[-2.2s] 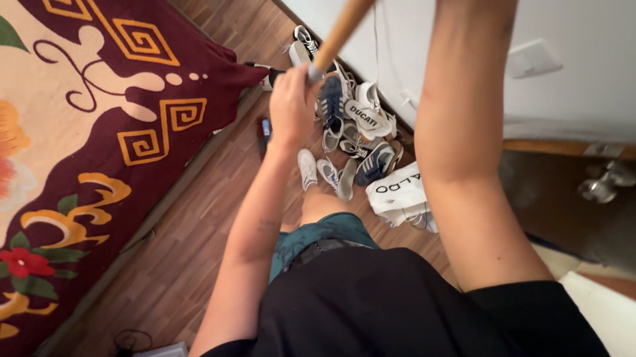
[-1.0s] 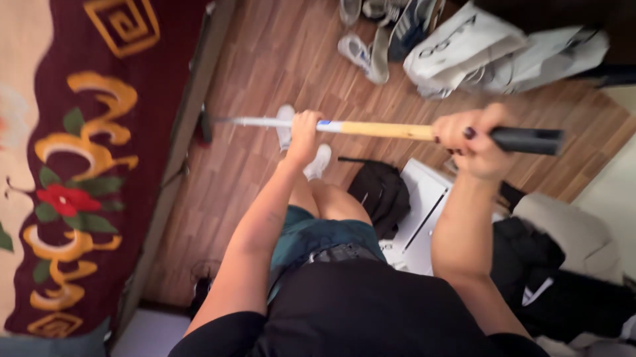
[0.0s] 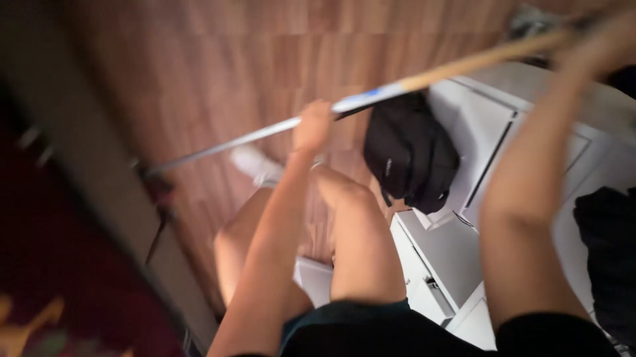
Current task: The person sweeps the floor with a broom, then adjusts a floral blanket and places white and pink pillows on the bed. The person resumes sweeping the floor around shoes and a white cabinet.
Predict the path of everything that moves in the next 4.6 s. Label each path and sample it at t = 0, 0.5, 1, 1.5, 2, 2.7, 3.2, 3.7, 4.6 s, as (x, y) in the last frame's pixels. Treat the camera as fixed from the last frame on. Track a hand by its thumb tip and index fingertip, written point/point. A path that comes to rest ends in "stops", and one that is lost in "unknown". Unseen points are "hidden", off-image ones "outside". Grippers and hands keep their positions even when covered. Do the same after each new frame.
long-handled broom with red bristles: (363, 99) (268, 109) (196, 143) (119, 48) (280, 18) (334, 3) (316, 12) outside (187, 63)
left hand: (331, 115)/(330, 113) (251, 124)/(246, 117) (180, 156)/(176, 153) (153, 71)/(146, 53) (171, 36)/(162, 14) (271, 43)/(272, 32) (217, 12)/(215, 7) outside (155, 131)/(150, 116)
right hand: outside (341, 85)/(337, 81) (222, 123)/(225, 126) (202, 82)/(205, 85) (388, 20)/(391, 17) outside (358, 33)/(353, 19) unknown

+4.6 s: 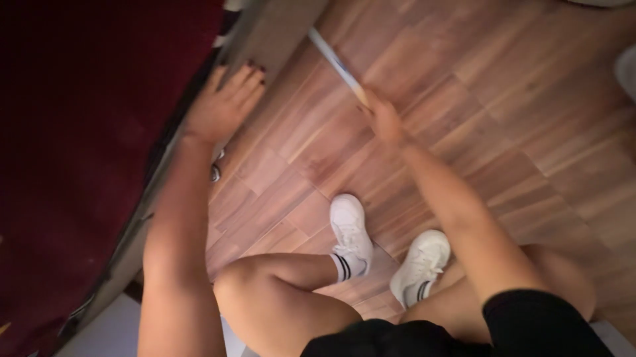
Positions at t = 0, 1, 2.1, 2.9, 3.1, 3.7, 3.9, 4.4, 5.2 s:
long-handled broom with red bristles: (338, 65) (398, 54) outside (264, 262) (251, 254) (269, 201) (242, 198) (250, 191) (264, 181)
left hand: (249, 104)/(260, 85) (311, 6)/outside (523, 216)/(524, 207) (227, 261)/(232, 259) (217, 257)/(222, 251) (183, 216)/(178, 207) (172, 205)/(164, 198) (187, 202)/(188, 206) (223, 194)/(222, 186)
right hand: (364, 110)/(362, 91) (446, 89)/(450, 85) unknown

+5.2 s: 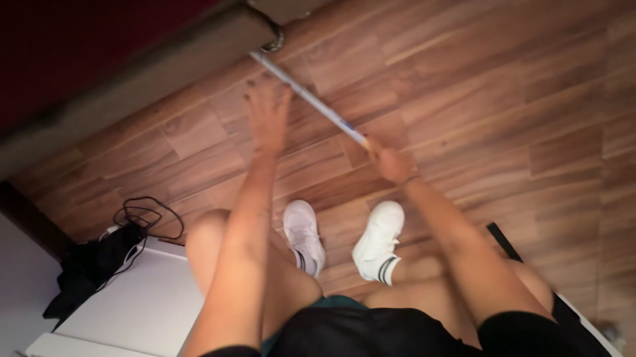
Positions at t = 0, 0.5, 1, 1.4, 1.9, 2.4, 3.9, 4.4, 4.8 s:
long-handled broom with red bristles: (328, 112) (494, 188) outside hidden hidden hidden hidden hidden hidden
left hand: (281, 100)/(291, 88) (394, 157)/(397, 150) (493, 242)/(495, 229) outside outside outside outside outside outside
right hand: (370, 154)/(371, 143) outside unknown

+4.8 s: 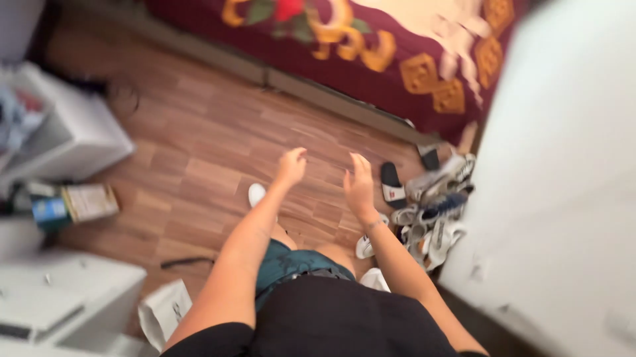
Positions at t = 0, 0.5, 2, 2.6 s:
left hand: (303, 160)/(304, 150) (235, 133)/(232, 129) (267, 87)/(275, 83) (266, 90)/(267, 88)
right hand: (348, 172)/(350, 152) (244, 110)/(234, 110) (271, 84)/(270, 83) (258, 79)/(251, 79)

